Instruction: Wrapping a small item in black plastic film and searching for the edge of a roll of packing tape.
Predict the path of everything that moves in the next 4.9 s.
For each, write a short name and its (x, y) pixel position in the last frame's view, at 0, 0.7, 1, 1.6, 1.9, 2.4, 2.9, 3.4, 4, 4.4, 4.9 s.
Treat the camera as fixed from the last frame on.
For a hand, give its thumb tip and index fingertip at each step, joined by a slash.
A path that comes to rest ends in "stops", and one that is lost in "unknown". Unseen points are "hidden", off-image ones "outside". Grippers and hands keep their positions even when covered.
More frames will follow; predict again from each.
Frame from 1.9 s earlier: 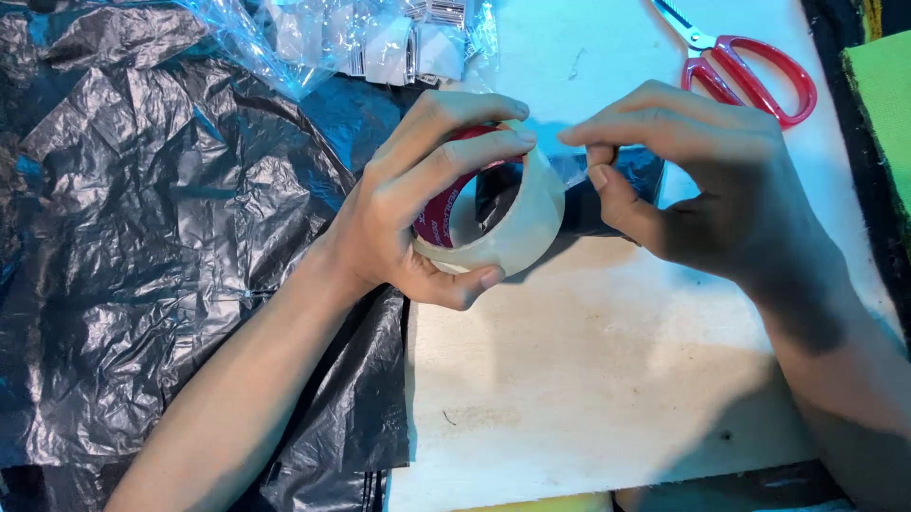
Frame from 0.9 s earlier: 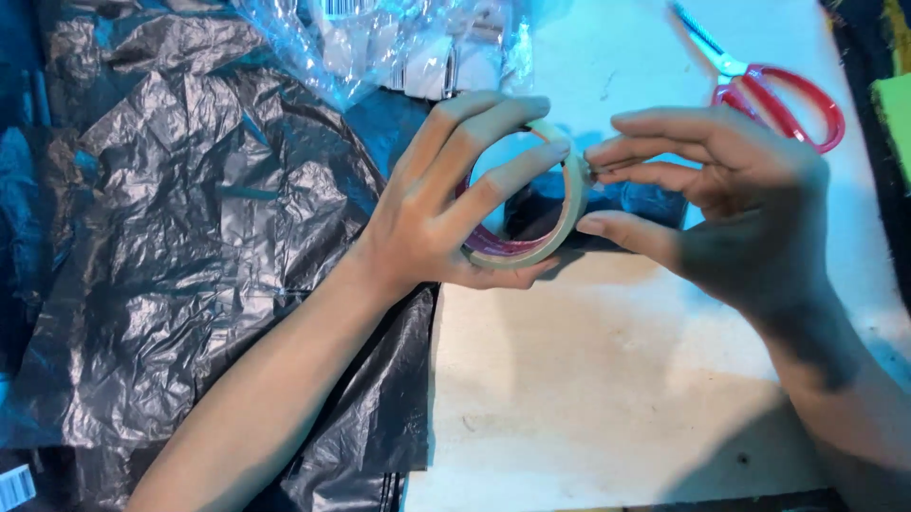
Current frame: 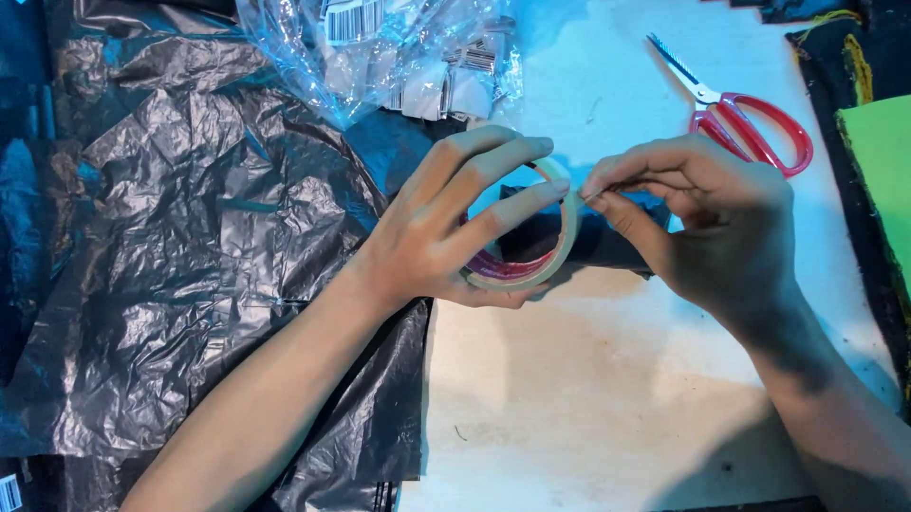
roll of clear packing tape with red core: (515, 223) (501, 234) (498, 232) (500, 243) (502, 251) (500, 239) (508, 246) (503, 260) (512, 278) (518, 286) (499, 257)
left hand: (540, 305)/(556, 193) (495, 317)/(520, 183) (487, 301)/(521, 168) (494, 309)/(535, 178) (490, 321)/(534, 189) (504, 316)/(535, 192) (507, 316)/(539, 192) (482, 336)/(537, 206) (474, 347)/(547, 216) (473, 366)/(541, 245) (445, 304)/(523, 209)
right hand: (596, 200)/(604, 170) (619, 208)/(594, 184) (592, 232)/(593, 200) (586, 221)/(575, 210) (592, 222)/(587, 220) (595, 228)/(597, 183) (587, 218)/(620, 210) (587, 231)/(655, 189) (600, 253)/(584, 238) (638, 197)/(620, 202) (640, 214)/(583, 177)

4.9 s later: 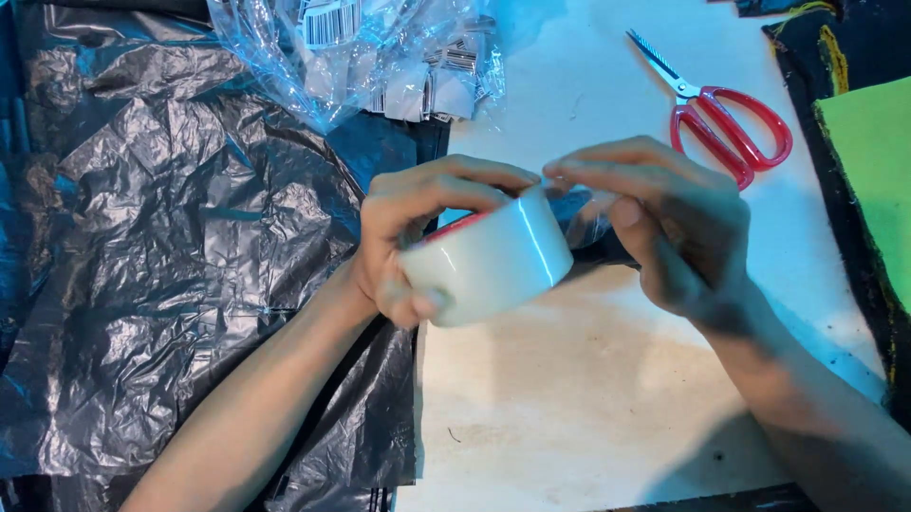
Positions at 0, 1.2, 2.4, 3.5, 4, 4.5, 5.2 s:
roll of clear packing tape with red core: (485, 256) (447, 210) (446, 221) (502, 218) (502, 235) (498, 237) (505, 243)
left hand: (432, 305)/(509, 207) (391, 119)/(409, 194) (366, 179)/(408, 186) (507, 278)/(472, 261) (494, 297)/(471, 275) (496, 301)/(479, 268) (508, 315)/(547, 190)
right hand: (624, 208)/(567, 173) (550, 268)/(539, 260) (551, 251)/(547, 251) (569, 219)/(590, 205) (577, 208)/(585, 168) (547, 246)/(555, 225) (597, 188)/(590, 189)

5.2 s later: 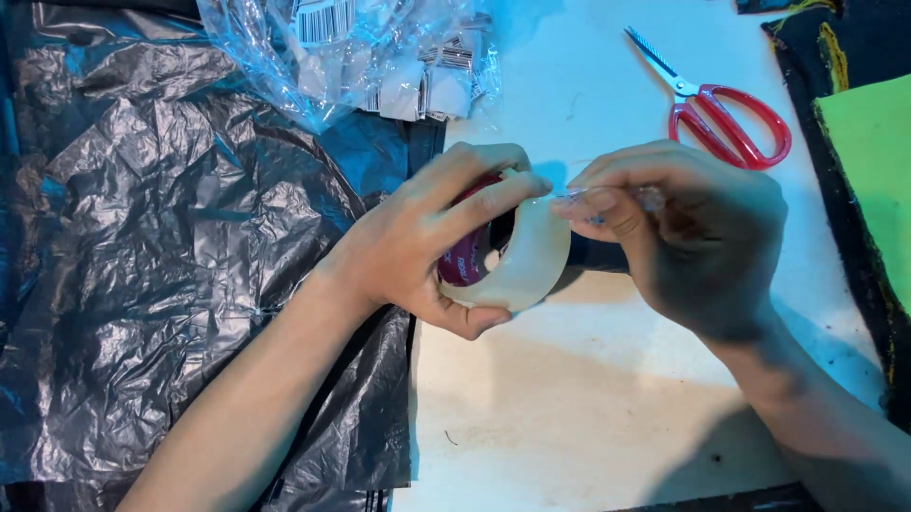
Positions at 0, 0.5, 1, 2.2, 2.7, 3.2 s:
roll of clear packing tape with red core: (501, 245) (511, 238) (508, 253) (515, 265) (492, 213) (447, 229)
left hand: (505, 318)/(544, 190) (507, 307)/(548, 188) (499, 325)/(541, 171) (509, 337)/(562, 207) (509, 281)/(503, 186) (442, 209)/(397, 152)
right hand: (595, 188)/(588, 189) (598, 203)/(577, 207) (663, 194)/(612, 129) (623, 248)/(622, 168) (561, 273)/(570, 206) (476, 150)/(467, 91)

